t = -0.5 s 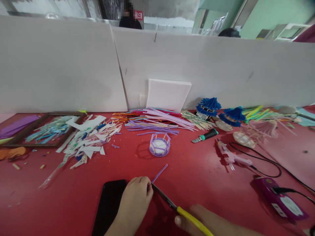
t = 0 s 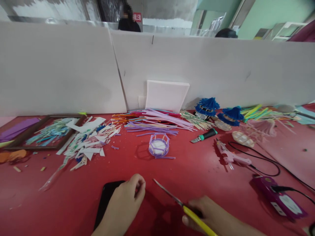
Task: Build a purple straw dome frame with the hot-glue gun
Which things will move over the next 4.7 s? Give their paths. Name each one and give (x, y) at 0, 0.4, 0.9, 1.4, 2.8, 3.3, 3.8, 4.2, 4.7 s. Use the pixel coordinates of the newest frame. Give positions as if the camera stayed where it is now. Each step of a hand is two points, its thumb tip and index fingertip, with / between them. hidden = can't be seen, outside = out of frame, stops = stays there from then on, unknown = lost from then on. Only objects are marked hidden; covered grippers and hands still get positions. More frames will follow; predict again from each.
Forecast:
scissors with yellow and red handles: (185, 208) (202, 166) stops
bunch of purple straw lengths: (145, 194) (139, 206) (155, 187) (159, 192) (166, 197) (166, 194) (158, 177) (158, 172) (160, 171)
short purple straw piece: (165, 158) (165, 158) (161, 160) (154, 172) (153, 182) (157, 180) hidden hidden hidden
left hand: (142, 184)/(144, 190) (147, 174)/(147, 168) (157, 168)/(153, 166) (156, 169)/(151, 165) (157, 175)/(154, 166) (161, 179)/(159, 172) (157, 174)/(153, 172) (156, 174)/(150, 169) (155, 172)/(151, 169)
right hand: (182, 215)/(195, 225) (209, 173)/(208, 173) (171, 161)/(170, 165) (155, 176)/(157, 175) (158, 180)/(155, 185) (158, 182)/(158, 187) (160, 182)/(157, 181) (168, 174)/(160, 171) (173, 171)/(166, 173)

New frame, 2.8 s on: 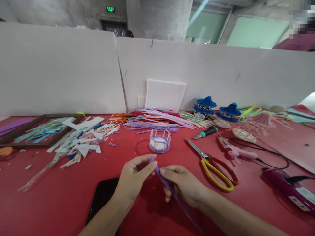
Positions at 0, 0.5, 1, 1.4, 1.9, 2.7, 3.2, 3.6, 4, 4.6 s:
bunch of purple straw lengths: (170, 188) (170, 185) (160, 167) (160, 161) (162, 161) (165, 160) (167, 181) (160, 182) (155, 178) (156, 179)
left hand: (159, 163)/(155, 156) (164, 168)/(161, 162) (159, 162)/(155, 162) (157, 159)/(151, 159) (157, 159)/(151, 159) (161, 163)/(155, 164) (166, 176)/(164, 182) (158, 160)/(169, 171) (149, 157)/(163, 169) (159, 162)/(163, 169)
right hand: (160, 168)/(157, 178) (161, 171)/(160, 180) (163, 172)/(159, 174) (171, 165)/(162, 163) (177, 161)/(169, 164) (178, 158)/(175, 163) (172, 176)/(170, 182) (175, 171)/(173, 177) (171, 175)/(169, 180) (170, 173)/(168, 177)

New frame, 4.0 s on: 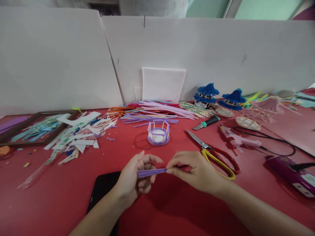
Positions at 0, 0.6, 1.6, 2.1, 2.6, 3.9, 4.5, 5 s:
scissors with yellow and red handles: (207, 149) (207, 149) (207, 149) (207, 150) (214, 171) (202, 190) (198, 190) (209, 169)
bunch of purple straw lengths: (152, 172) (153, 173) (156, 185) (152, 172) (155, 176) (151, 185) (148, 189) (149, 178)
short purple straw piece: hidden hidden hidden hidden hidden (168, 149) (167, 157) (183, 130)
left hand: (146, 151)/(160, 163) (156, 157)/(160, 163) (169, 173)/(161, 176) (160, 160)/(154, 165) (164, 168)/(158, 172) (162, 170)/(159, 170) (163, 171)/(158, 174) (155, 161)/(153, 165)
right hand: (168, 169)/(166, 173) (168, 167)/(165, 171) (172, 163)/(172, 154) (215, 157)/(214, 155) (213, 175)/(224, 178) (194, 203)/(214, 207) (195, 209)/(220, 207) (203, 179)/(218, 180)

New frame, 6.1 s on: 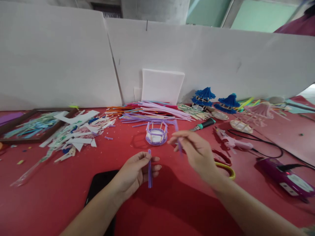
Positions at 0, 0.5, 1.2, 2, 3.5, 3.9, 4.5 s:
bunch of purple straw lengths: (150, 169) (150, 166) (154, 172) (155, 180) (148, 153) stops
short purple straw piece: (178, 138) (160, 159) (159, 168) (159, 170) hidden hidden hidden
left hand: (151, 155)/(151, 157) (155, 153)/(150, 157) (159, 158)/(154, 162) (164, 169)/(161, 169) (154, 154)/(152, 147) (147, 151)/(148, 147) (153, 153)/(151, 151)
right hand: (180, 136)/(172, 134) (157, 162)/(155, 161) (155, 167)/(163, 173) (152, 178)/(162, 170) (154, 164)/(161, 177) (158, 166)/(153, 162) (154, 174)/(154, 170)

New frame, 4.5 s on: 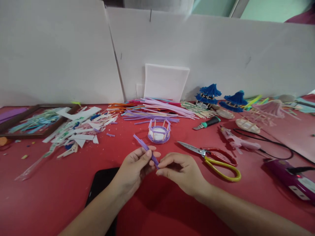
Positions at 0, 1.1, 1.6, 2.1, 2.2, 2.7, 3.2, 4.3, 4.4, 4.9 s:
scissors with yellow and red handles: (207, 155) (207, 155) (207, 155) (207, 155) (207, 155) (207, 155) (206, 156) (179, 159) (178, 157) (169, 144)
bunch of purple straw lengths: (149, 153) (146, 150) (143, 149) (143, 147) (143, 148) (140, 155) (143, 145) (132, 147) (131, 147) (122, 143)
left hand: (156, 151)/(154, 149) (151, 153)/(150, 149) (152, 152)/(150, 149) (149, 148)/(150, 145) (146, 147)/(149, 144) (145, 145)/(144, 155) (146, 150)/(150, 159) (144, 146)/(146, 154) (144, 146)/(145, 155) (137, 141)/(139, 150)
right hand: (156, 173)/(157, 169) (157, 158)/(160, 169) (157, 162)/(162, 172) (149, 164)/(155, 176) (147, 167)/(158, 179) (146, 172)/(155, 187) (227, 166)/(218, 165) (173, 169)/(187, 166) (173, 167)/(186, 164) (164, 156)/(181, 149)

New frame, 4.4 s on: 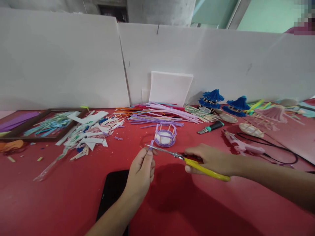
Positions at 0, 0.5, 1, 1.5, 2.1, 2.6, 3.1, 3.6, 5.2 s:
scissors with yellow and red handles: (186, 159) (178, 147) (185, 144) (207, 153) (198, 153) stops
bunch of purple straw lengths: (150, 149) (142, 146) (139, 146) (156, 157) (171, 162) (176, 156) (198, 136) stops
left hand: (155, 149)/(155, 157) (148, 144)/(149, 153) (144, 144)/(146, 152) (158, 150)/(159, 157) (170, 159)/(167, 173) (171, 160)/(165, 174) (164, 154)/(160, 159) (155, 147)/(154, 158) (154, 149)/(153, 157)
right hand: (182, 170)/(194, 166) (173, 158)/(188, 152) (179, 152)/(195, 151) (214, 161)/(209, 159) (176, 163)/(168, 153) (185, 149)/(184, 157) (207, 138)/(207, 143) (171, 123)/(171, 120) (176, 94)/(175, 95)

